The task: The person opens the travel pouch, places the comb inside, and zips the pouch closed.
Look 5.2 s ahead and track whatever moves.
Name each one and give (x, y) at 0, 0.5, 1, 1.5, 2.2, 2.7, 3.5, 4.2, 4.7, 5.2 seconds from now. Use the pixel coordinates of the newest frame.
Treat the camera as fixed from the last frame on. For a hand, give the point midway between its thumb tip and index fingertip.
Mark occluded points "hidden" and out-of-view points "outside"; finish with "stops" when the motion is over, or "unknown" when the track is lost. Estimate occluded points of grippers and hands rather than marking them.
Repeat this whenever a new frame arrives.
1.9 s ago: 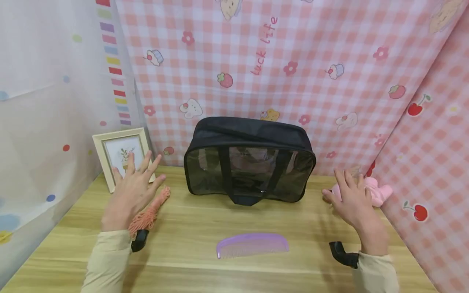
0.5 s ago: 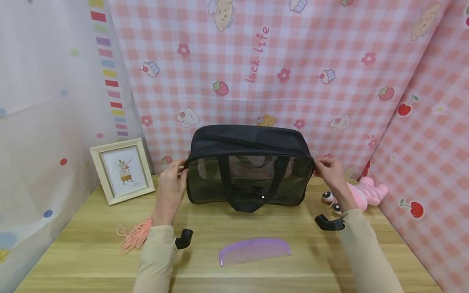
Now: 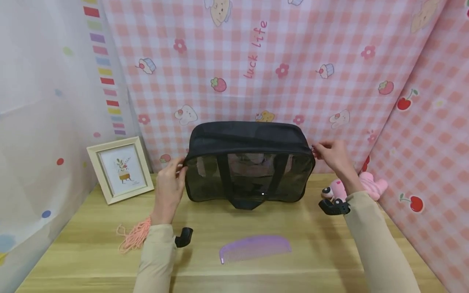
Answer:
right hand: (308, 145) (301, 137) (296, 133) (283, 130) (267, 125) (251, 124) (230, 125) (212, 128) (203, 129) (195, 129)

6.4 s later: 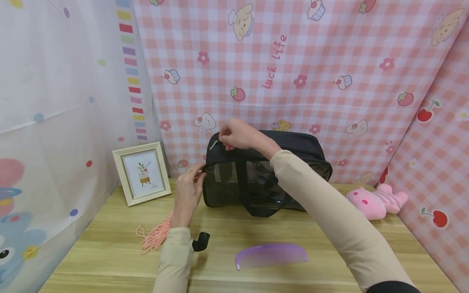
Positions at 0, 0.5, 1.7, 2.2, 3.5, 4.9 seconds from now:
purple comb: (271, 255) (271, 255) (271, 255) (271, 255) (270, 259) (275, 239)
right hand: (220, 141) (240, 162) (274, 232) (285, 243) (291, 252) (296, 227)

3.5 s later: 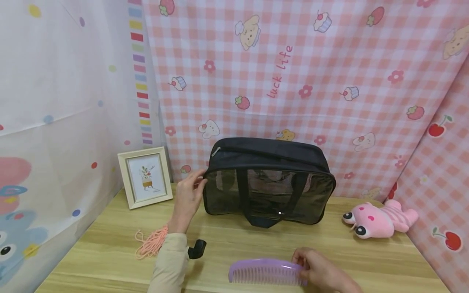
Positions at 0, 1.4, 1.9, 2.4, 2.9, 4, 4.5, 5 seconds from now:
purple comb: (269, 271) (275, 250) (278, 237) (276, 218) (275, 205) (296, 166) (302, 160) (304, 150)
right hand: (292, 265) (297, 239) (303, 227) (305, 214) (306, 204) (325, 172) (328, 163) (328, 146)

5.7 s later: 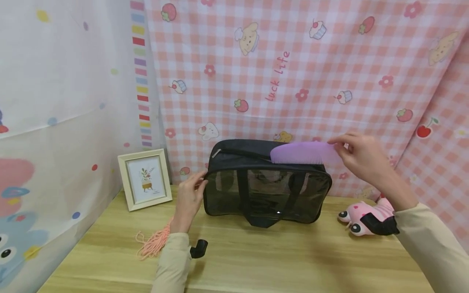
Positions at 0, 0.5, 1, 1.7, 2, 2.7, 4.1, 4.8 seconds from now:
purple comb: (308, 153) (304, 152) (298, 151) (292, 156) (288, 165) (274, 187) hidden hidden
right hand: (325, 145) (314, 138) (304, 134) (294, 137) (290, 145) (292, 151) (216, 154) (219, 154)

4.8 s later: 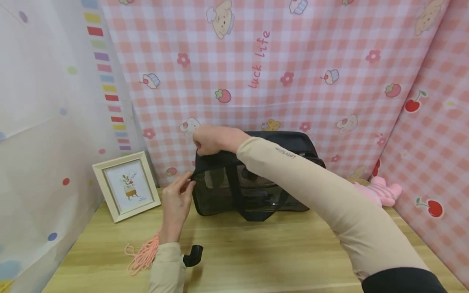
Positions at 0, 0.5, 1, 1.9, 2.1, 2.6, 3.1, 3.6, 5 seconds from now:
right hand: (202, 152) (210, 143) (230, 141) (261, 145) (270, 145) (281, 144) (292, 144) (319, 151) (316, 176)

